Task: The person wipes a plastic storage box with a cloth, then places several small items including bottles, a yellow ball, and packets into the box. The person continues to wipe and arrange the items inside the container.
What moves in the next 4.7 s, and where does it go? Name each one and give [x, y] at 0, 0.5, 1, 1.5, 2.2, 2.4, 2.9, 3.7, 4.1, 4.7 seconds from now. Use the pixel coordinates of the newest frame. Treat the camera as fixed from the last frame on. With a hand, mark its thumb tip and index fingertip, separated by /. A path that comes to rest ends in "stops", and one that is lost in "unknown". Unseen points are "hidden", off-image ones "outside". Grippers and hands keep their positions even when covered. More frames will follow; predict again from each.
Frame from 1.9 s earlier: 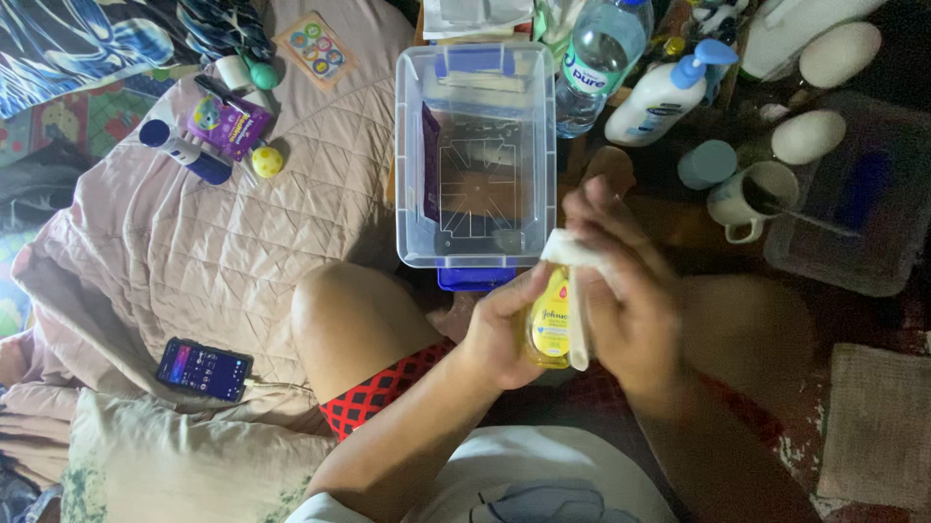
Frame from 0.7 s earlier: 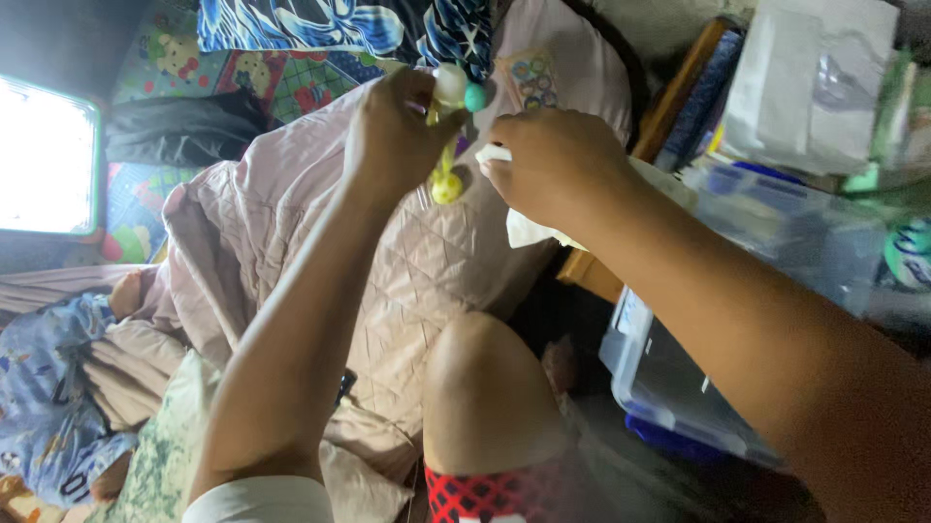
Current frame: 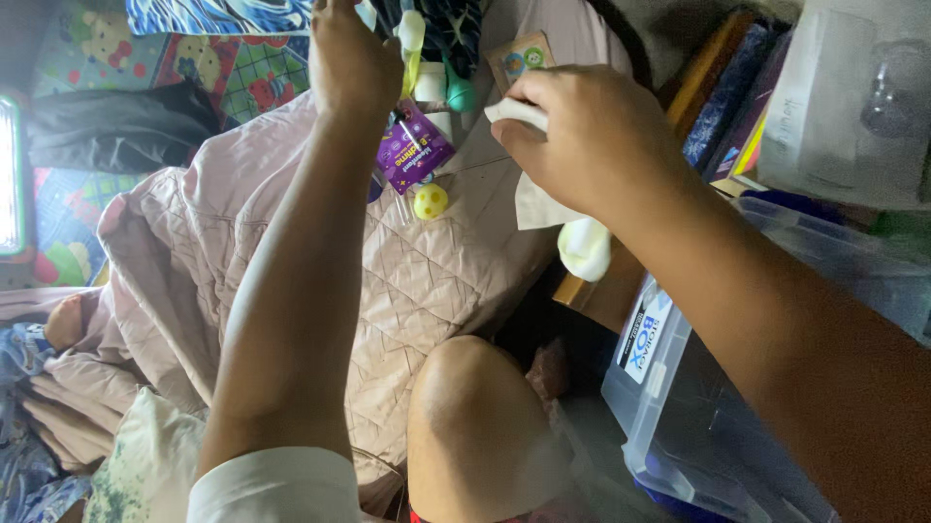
white cloth: [545, 196] [883, 415] outside outside outside outside outside outside outside outside
purple packet: hidden hidden hidden [670, 240] [697, 262] [702, 260] [860, 414] [790, 488] [840, 480] outside
left hand: [384, 34]/outside [586, 116]/[599, 56] [711, 312]/[708, 284] [644, 329]/[668, 291] [677, 356]/[663, 351] [676, 349]/[661, 344] [820, 378]/[849, 379] [765, 461]/[784, 451] [735, 449]/[795, 431] outside
right hand: [497, 127]/[515, 112] [893, 352]/[892, 298] outside outside outside outside/[930, 507] outside outside outside outside

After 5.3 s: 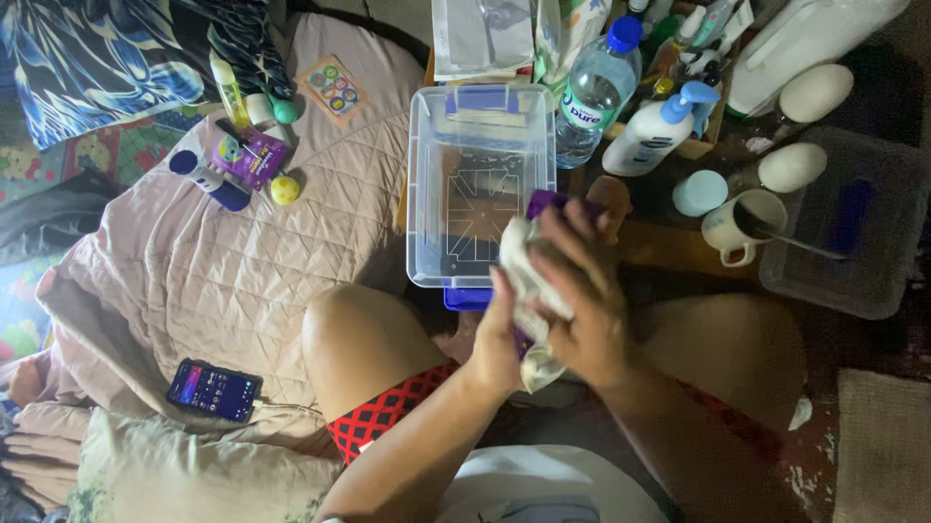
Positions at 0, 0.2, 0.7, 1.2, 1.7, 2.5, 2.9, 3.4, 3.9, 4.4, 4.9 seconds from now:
white cloth: [531, 291] [576, 276] [557, 298] [495, 254] [339, 190] [308, 117] [358, 105] [537, 206] [520, 212] [487, 244] [425, 264]
purple packet: [553, 269] [548, 293] [533, 260] [523, 300] [352, 237] [138, 121] [231, 143] stops
clear storage box with blue latches: [482, 189] [482, 189] [482, 189] [482, 189] [482, 189] [482, 189] [482, 189] [500, 206] [471, 228] [479, 248] [453, 221]
left hand: [494, 276]/[557, 260] [519, 287]/[575, 276] [474, 249]/[534, 240] [485, 269]/[522, 253] [280, 234]/[304, 203] [198, 124]/[133, 102] [308, 132]/[262, 81] [426, 204]/[415, 176] [405, 227]/[343, 169] [408, 201]/[399, 186] [352, 240]/[343, 248]
right hand: [528, 291]/[531, 241] [562, 232]/[570, 182] [559, 286]/[553, 262] [501, 257]/[494, 236] [312, 163]/[321, 142] [272, 82]/[293, 72] [346, 58]/[358, 61] [552, 165]/[555, 161] [527, 170]/[528, 163] [486, 215]/[495, 200] [422, 248]/[423, 228]

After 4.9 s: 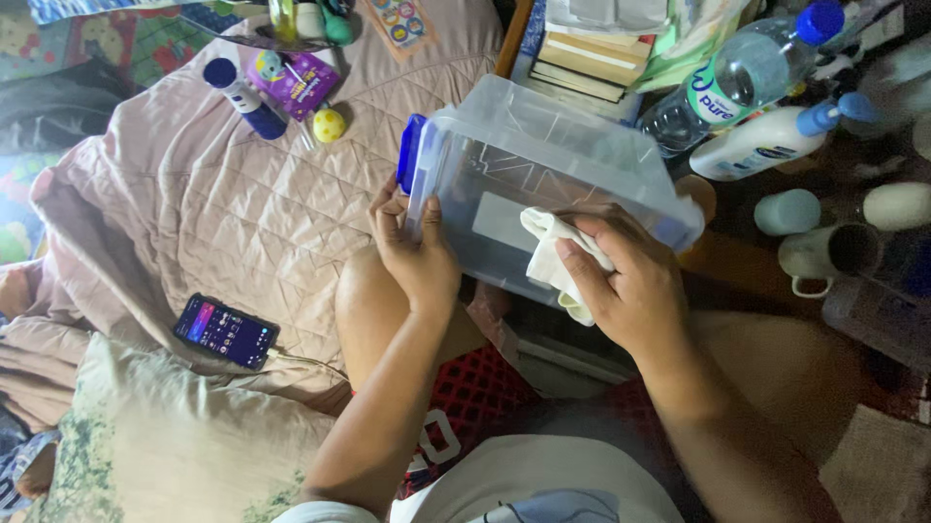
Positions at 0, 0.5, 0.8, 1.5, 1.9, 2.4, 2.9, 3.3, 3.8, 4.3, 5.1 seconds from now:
white cloth: [560, 259] [576, 215] [593, 183] [524, 202] [568, 194] [580, 183] [539, 246] [560, 246] [587, 224] [585, 240] [643, 214]
clear storage box with blue latches: [545, 196] [554, 172] [564, 158] [583, 165] [588, 171] [585, 180] [587, 182] [590, 180] [588, 178] [593, 181] [558, 194]
left hand: [432, 198]/[419, 205] [449, 203]/[436, 210] [455, 188]/[426, 154] [524, 123]/[523, 104] [527, 135]/[526, 108] [535, 159]/[532, 136] [537, 160]/[532, 135] [543, 157]/[532, 130] [541, 162]/[534, 141] [527, 168]/[538, 137] [558, 362]/[543, 324]
right hand: [561, 239]/[564, 215] [567, 181]/[581, 162] [580, 144]/[600, 125] [514, 185]/[525, 146] [534, 218]/[533, 205] [511, 188]/[517, 156] [531, 270]/[533, 249] [485, 293]/[491, 264] [540, 257]/[523, 230] [593, 263]/[567, 242] [646, 264]/[594, 252]

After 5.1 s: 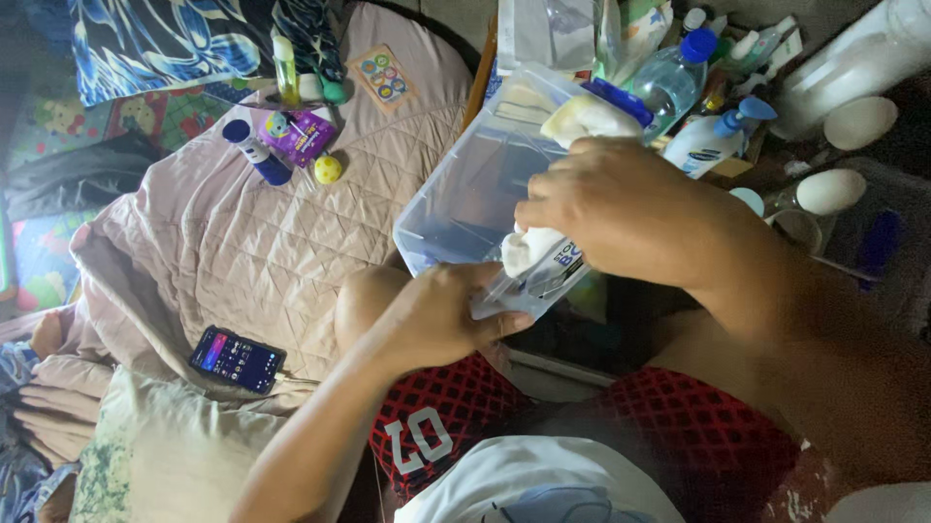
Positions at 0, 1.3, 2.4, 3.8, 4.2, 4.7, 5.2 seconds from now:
white cloth: [560, 189] [551, 195] [589, 222] [639, 189] [683, 193] [650, 259] [557, 287]
clear storage box with blue latches: [512, 196] [586, 268] [586, 265] [605, 280] [621, 308] [613, 311] [600, 285]
left hand: [517, 322]/[505, 296] [494, 295]/[532, 300] [490, 299]/[528, 303] [531, 330]/[558, 332] [514, 356]/[541, 350] [548, 318]/[551, 315] [507, 285]/[521, 299]
right hand: [569, 227]/[530, 223] [561, 238]/[552, 191] [614, 263]/[600, 220] [663, 210]/[662, 175] [721, 212]/[711, 196] [692, 245]/[660, 228] [580, 320]/[575, 290]

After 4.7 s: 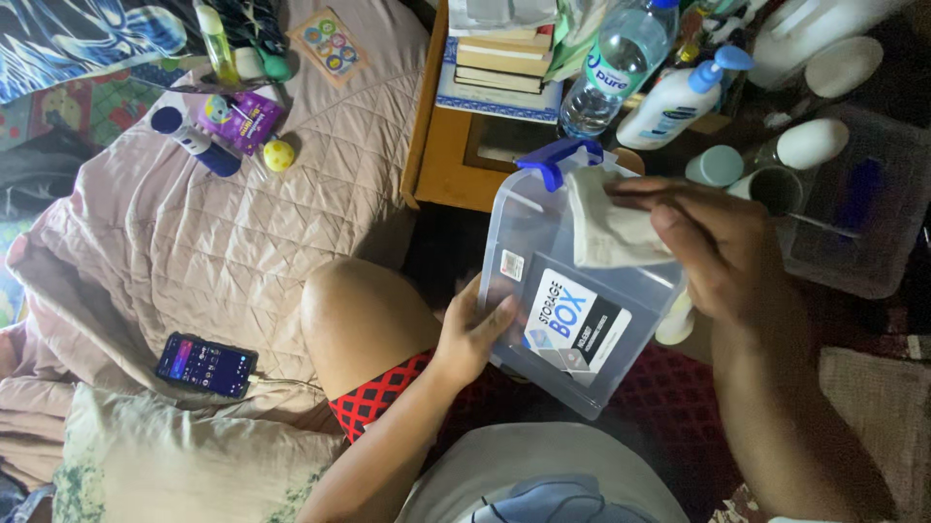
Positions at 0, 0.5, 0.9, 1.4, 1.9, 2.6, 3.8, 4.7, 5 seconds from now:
white cloth: [614, 230] [513, 274] [569, 214] [515, 239] [531, 236] [497, 269] [484, 312] [638, 182] [563, 264]
clear storage box with blue latches: [582, 283] [567, 255] [547, 256] [548, 251] [541, 256] [553, 256] [528, 232] [510, 217] [488, 232]
left hand: [514, 299]/[517, 294] [468, 267]/[486, 277] [459, 251]/[475, 274] [462, 254]/[469, 274] [468, 250]/[469, 269] [458, 247]/[446, 247] [437, 221]/[490, 212] [505, 231]/[542, 225] [532, 231]/[563, 225]
right hand: [657, 210]/[622, 193] [540, 310]/[533, 274] [564, 228]/[569, 196] [522, 258]/[520, 217] [526, 261]/[531, 238] [519, 305]/[509, 266] [524, 358]/[486, 319] [649, 214]/[646, 183] [559, 313]/[577, 267]

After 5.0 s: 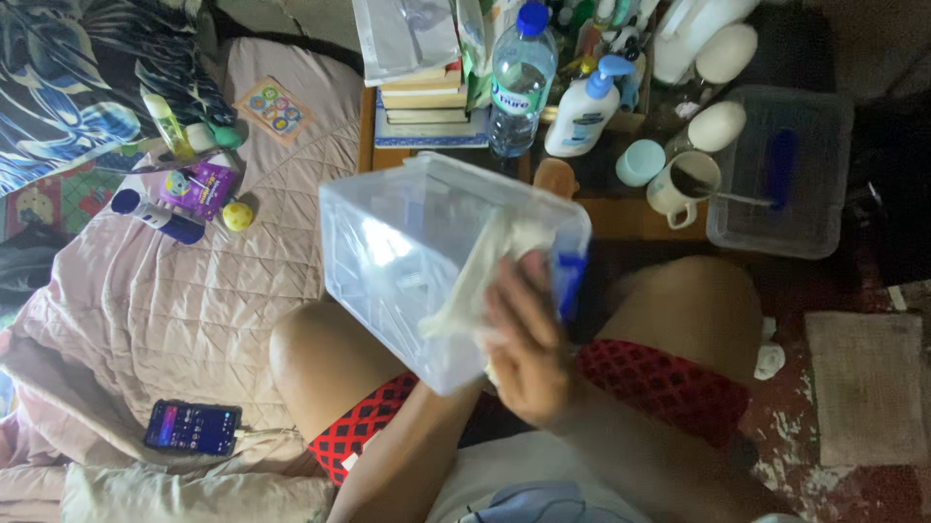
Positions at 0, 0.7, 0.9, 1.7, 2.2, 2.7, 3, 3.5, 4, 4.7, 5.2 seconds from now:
white cloth: [484, 283] [536, 235] [547, 235] [534, 242] [522, 239] [485, 265] [470, 241] [489, 236] [616, 218] [584, 205] [500, 350]
clear storage box with blue latches: [448, 264] [472, 284] [483, 296] [547, 310] [519, 268] [538, 255] [530, 244] [514, 269] [519, 277] [541, 313] [568, 285]
left hand: [487, 256]/[518, 246] [501, 280]/[514, 264] [476, 289]/[480, 269] [454, 254]/[446, 254] [428, 246]/[390, 268] [422, 252]/[378, 280] [420, 246]/[380, 285] [402, 268]/[362, 306] [385, 254]/[357, 287] [442, 255]/[426, 269] [461, 244]/[441, 257]
right hand: [493, 329]/[493, 284] [539, 239]/[541, 177] [528, 239]/[540, 206] [526, 251]/[526, 218] [544, 277]/[523, 238] [518, 310]/[502, 286] [492, 285]/[474, 245] [498, 263]/[476, 222] [610, 217]/[613, 192] [581, 216]/[586, 193] [554, 417]/[499, 378]

